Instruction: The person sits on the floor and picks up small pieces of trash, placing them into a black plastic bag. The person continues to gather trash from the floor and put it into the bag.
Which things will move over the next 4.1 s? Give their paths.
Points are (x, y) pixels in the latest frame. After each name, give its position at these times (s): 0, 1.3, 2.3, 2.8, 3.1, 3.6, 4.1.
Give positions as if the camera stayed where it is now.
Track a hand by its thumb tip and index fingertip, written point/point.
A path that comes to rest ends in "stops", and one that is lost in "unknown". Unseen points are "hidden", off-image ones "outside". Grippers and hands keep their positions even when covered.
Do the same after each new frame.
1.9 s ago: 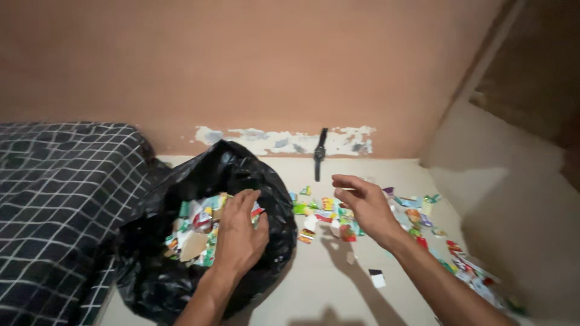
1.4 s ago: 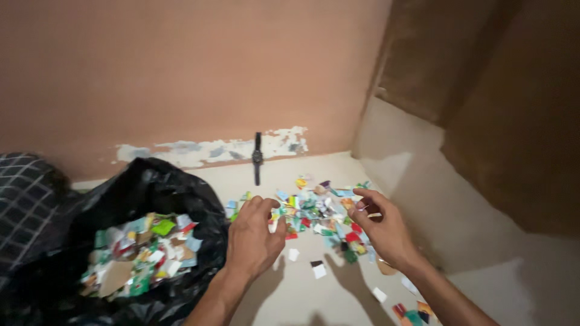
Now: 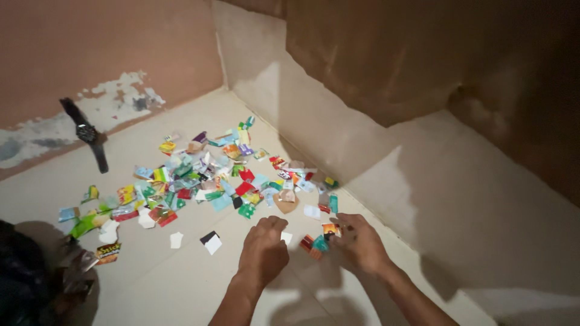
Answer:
orange and teal wrapper scraps: (326, 236) (329, 239) (330, 235) (300, 206) (264, 176) (124, 176) outside
small red and white wrapper scraps: (308, 245) (308, 245) (301, 248) (267, 213) (203, 194) outside outside
left hand: (277, 242)/(285, 224) (292, 251)/(293, 248) (305, 249)/(299, 250) (266, 217)/(268, 213) (202, 197)/(204, 189) outside outside
right hand: (332, 238)/(341, 216) (328, 242)/(328, 238) (327, 237)/(327, 242) (298, 202)/(302, 218) (254, 179)/(259, 196) (69, 200)/(89, 220) outside

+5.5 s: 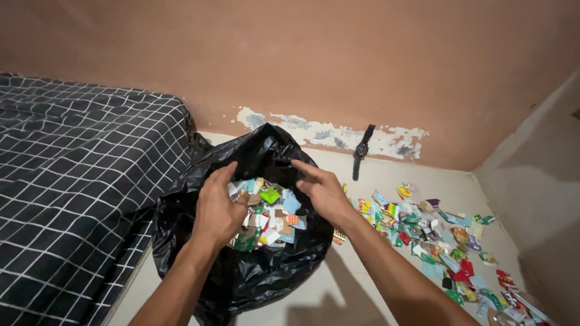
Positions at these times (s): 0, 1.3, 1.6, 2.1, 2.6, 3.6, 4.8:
purple and brown cardboard piece: (499, 319) (499, 319) (499, 319) (499, 319) (499, 319) (507, 308) (515, 288)
left hand: (244, 194)/(232, 164) (443, 244)/(441, 206) (498, 273)/(498, 235) (492, 277)/(496, 252) (470, 287)/(475, 269) (458, 298)/(461, 290) (470, 258)/(469, 253)
right hand: (299, 186)/(293, 164) (562, 281)/(561, 258) outside (562, 322)/outside (522, 316)/(537, 305) (513, 313)/(507, 298) (527, 295)/(523, 288)

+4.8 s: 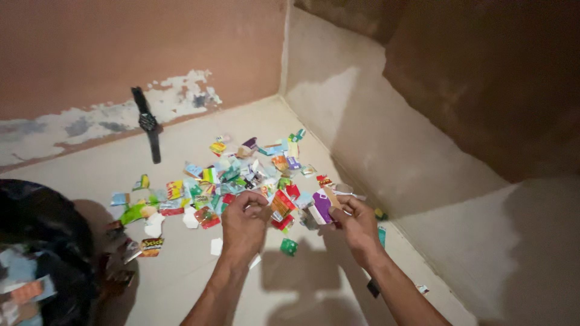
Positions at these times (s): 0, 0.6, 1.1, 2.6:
purple and brown cardboard piece: (324, 206) (274, 196) (130, 230) outside
red and orange snack wrapper: (281, 206) (199, 198) (13, 263) hidden
left hand: (270, 207)/(267, 202) (177, 215)/(176, 206) outside outside
right hand: (331, 210)/(328, 202) (283, 202)/(282, 185) (138, 238)/(140, 204) outside

